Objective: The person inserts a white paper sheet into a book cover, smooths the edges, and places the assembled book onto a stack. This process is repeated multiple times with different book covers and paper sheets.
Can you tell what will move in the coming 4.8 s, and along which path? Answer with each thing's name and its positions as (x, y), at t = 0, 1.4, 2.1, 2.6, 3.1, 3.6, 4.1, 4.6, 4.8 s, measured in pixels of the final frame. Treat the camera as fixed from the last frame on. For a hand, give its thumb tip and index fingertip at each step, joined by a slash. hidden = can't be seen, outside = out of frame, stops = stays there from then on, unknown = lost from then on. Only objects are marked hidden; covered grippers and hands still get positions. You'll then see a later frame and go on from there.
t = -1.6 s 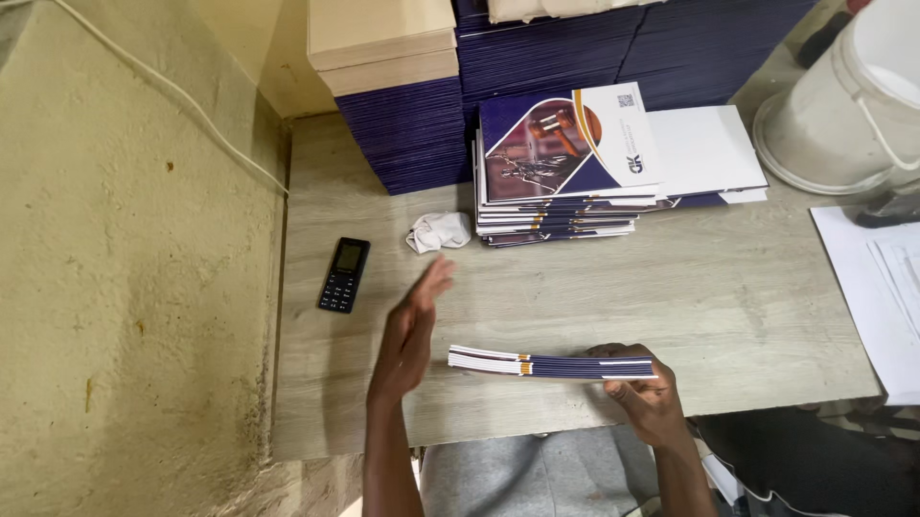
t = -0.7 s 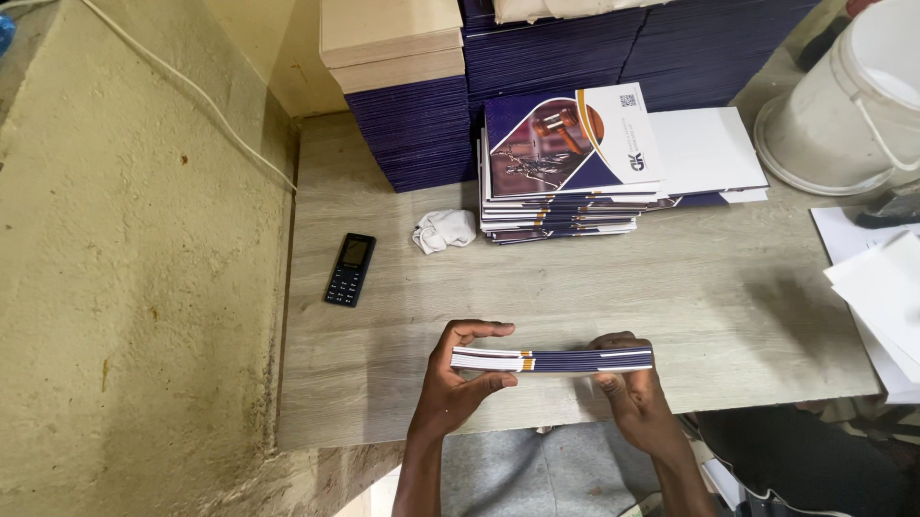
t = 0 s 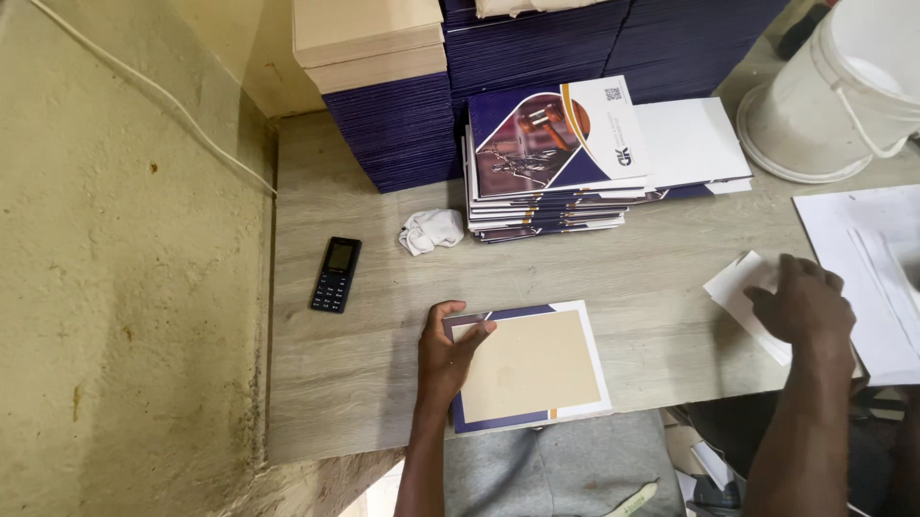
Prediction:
white paper sheet: (750, 299) (545, 400) (499, 333) (497, 336) (499, 341) (493, 343) (495, 350) (502, 357) (502, 357)
crumpled white cloth: (431, 230) (431, 230) (431, 230) (431, 230) (431, 230) (431, 230) (431, 230) (436, 227) (521, 296)
left hand: (491, 332)/(468, 317) (527, 395)/(529, 395) (452, 358)/(457, 339) (452, 359)/(456, 339) (450, 358)/(452, 336) (457, 356)/(450, 342) (461, 360)/(453, 344) (423, 248)/(424, 231) (502, 324)/(499, 287)
right hand: (751, 298)/(782, 275) (580, 446)/(593, 401) (582, 342)/(573, 327) (582, 342)/(575, 321) (581, 341)/(577, 320) (514, 335)/(507, 295) (563, 406)/(526, 359) (517, 474)/(484, 461) (560, 357)/(551, 311)

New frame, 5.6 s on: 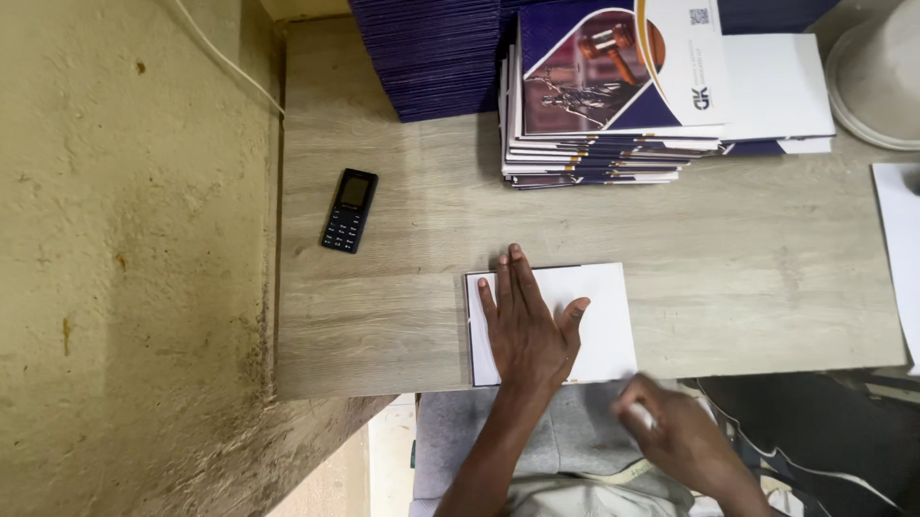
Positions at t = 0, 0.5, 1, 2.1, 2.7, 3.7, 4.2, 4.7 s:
purple printed cover board: (551, 325) (551, 325) (551, 325) (551, 325) (566, 353) (807, 103) (802, 89) (778, 84)
white paper sheet: (553, 325) (553, 325) (553, 325) (553, 325) (574, 356) hidden hidden hidden
white paper sheet: hidden hidden hidden hidden hidden outside outside (860, 303)
crumpled white cloth: (641, 414) (521, 280) (553, 277) (474, 476) (409, 336) (414, 329) (416, 329) (434, 331)
left hand: (587, 310)/(518, 260) (673, 347)/(659, 284) (611, 382)/(637, 377) (472, 320)/(501, 269) (421, 324)/(418, 312) (429, 323)/(426, 312) (432, 325)/(427, 314) (430, 320)/(449, 317)
right hand: (622, 420)/(625, 423) (516, 294)/(523, 279) (529, 305)/(524, 291) (468, 503)/(460, 490) (574, 414)/(560, 376) (830, 156)/(846, 131) (805, 133)/(770, 128) (832, 275)/(861, 274)

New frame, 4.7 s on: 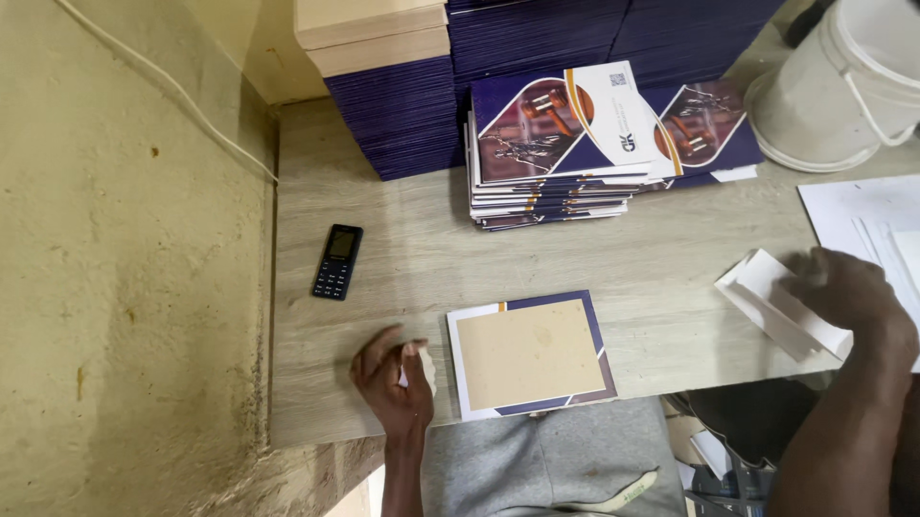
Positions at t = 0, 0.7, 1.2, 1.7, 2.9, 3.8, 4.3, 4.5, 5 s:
white paper sheet: (776, 303) (576, 337) (524, 354) (503, 354) (512, 331) (517, 338) (519, 341) (521, 342) (509, 347)
left hand: (408, 353)/(428, 351) (577, 357)/(587, 367) (534, 351)/(545, 361) (446, 371)/(428, 362) (453, 355)/(461, 333) (454, 354)/(460, 331) (454, 353)/(460, 331) (455, 353)/(460, 331) (462, 351)/(458, 334)
right hand: (780, 288)/(807, 285) (616, 357)/(609, 303) (589, 394)/(643, 311) (604, 354)/(617, 334) (594, 331)/(585, 314) (593, 332)/(585, 316) (594, 331)/(586, 316) (593, 330)/(586, 316) (526, 318)/(536, 277)

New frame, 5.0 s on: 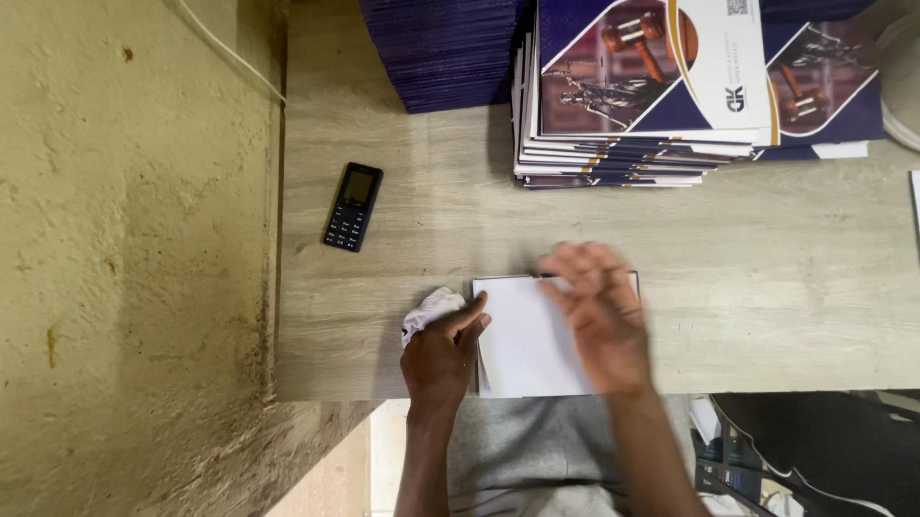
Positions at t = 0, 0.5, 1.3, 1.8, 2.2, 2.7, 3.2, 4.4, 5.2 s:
white paper sheet: (551, 337) (559, 345) (540, 367) stops
crumpled white cloth: (431, 312) (431, 312) (566, 305) (503, 292) (507, 340) (618, 292) (710, 409) (494, 322) (466, 188)
left hand: (489, 324)/(485, 304) (486, 327)/(485, 309) (573, 413)/(602, 417) (666, 410)/(625, 333) (651, 441)/(638, 368) (591, 362)/(522, 288) (628, 367)/(623, 319) (699, 397)/(701, 333) (684, 381)/(704, 344)
right hand: (571, 303)/(590, 256) (705, 403)/(676, 346) (593, 308)/(584, 290) (497, 315)/(487, 302) (487, 376)/(488, 381) (599, 298)/(616, 296) (686, 401)/(687, 420) (503, 335)/(494, 320) outside/(425, 447)

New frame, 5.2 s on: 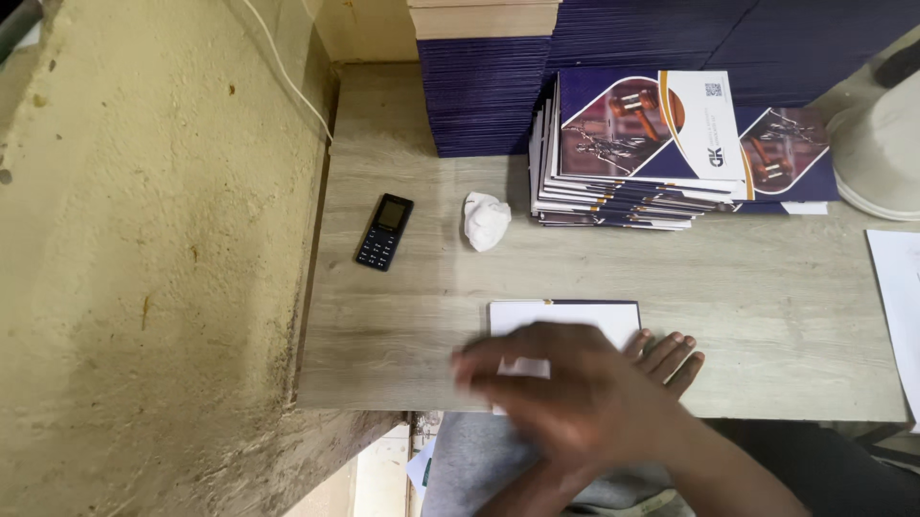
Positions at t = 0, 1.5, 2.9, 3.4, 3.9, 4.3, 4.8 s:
stack of purple printed cover boards: (565, 323) (577, 350) (579, 345) (579, 345) (579, 345) (571, 342) (569, 343)
purple printed cover board: (565, 323) (578, 350) (783, 150) stops
white paper sheet: (565, 322) (579, 352) (784, 150) stops
left hand: (680, 403)/(697, 369) (503, 349)/(494, 375) (475, 345)/(480, 336) (477, 344)/(482, 337) (480, 346)/(484, 338) (503, 341)/(504, 351) (502, 340)/(498, 351)
right hand: outside/(477, 395) (674, 371)/(668, 343) (838, 208)/(817, 163) (809, 205)/(863, 162) (701, 390)/(705, 349) (667, 377)/(659, 357) (651, 371)/(643, 361)

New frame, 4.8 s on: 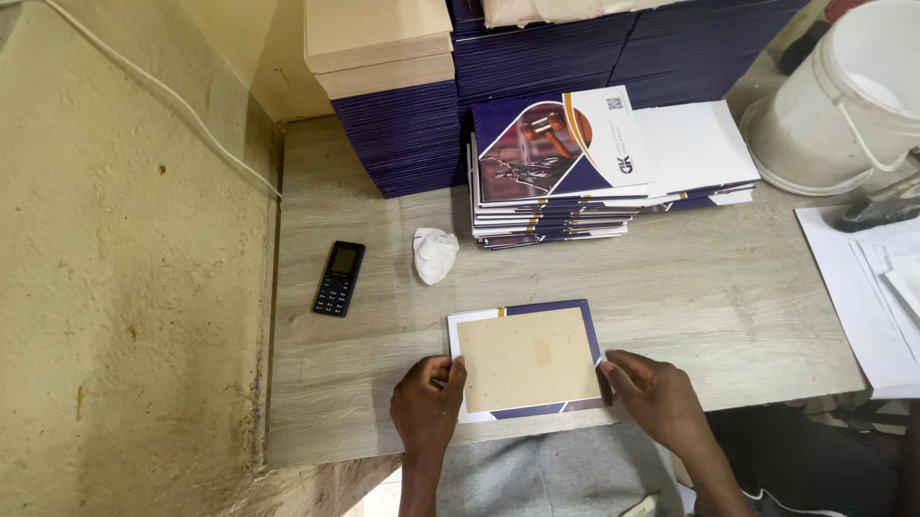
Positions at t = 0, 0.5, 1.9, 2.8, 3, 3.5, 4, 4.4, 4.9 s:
white paper sheet: (904, 284) (904, 284) (640, 351) (548, 396) (525, 377) (521, 353) stops
left hand: (460, 367)/(460, 379) (456, 363)/(457, 373) (601, 400)/(595, 409) (469, 412)/(458, 406) (453, 373)/(439, 373) (465, 354)/(466, 342) (463, 350)/(459, 336) stops
right hand: (608, 376)/(603, 366) (646, 379)/(645, 358) (655, 353)/(637, 306) (646, 396)/(646, 392) (597, 362)/(601, 353) (597, 344)/(585, 323) stops

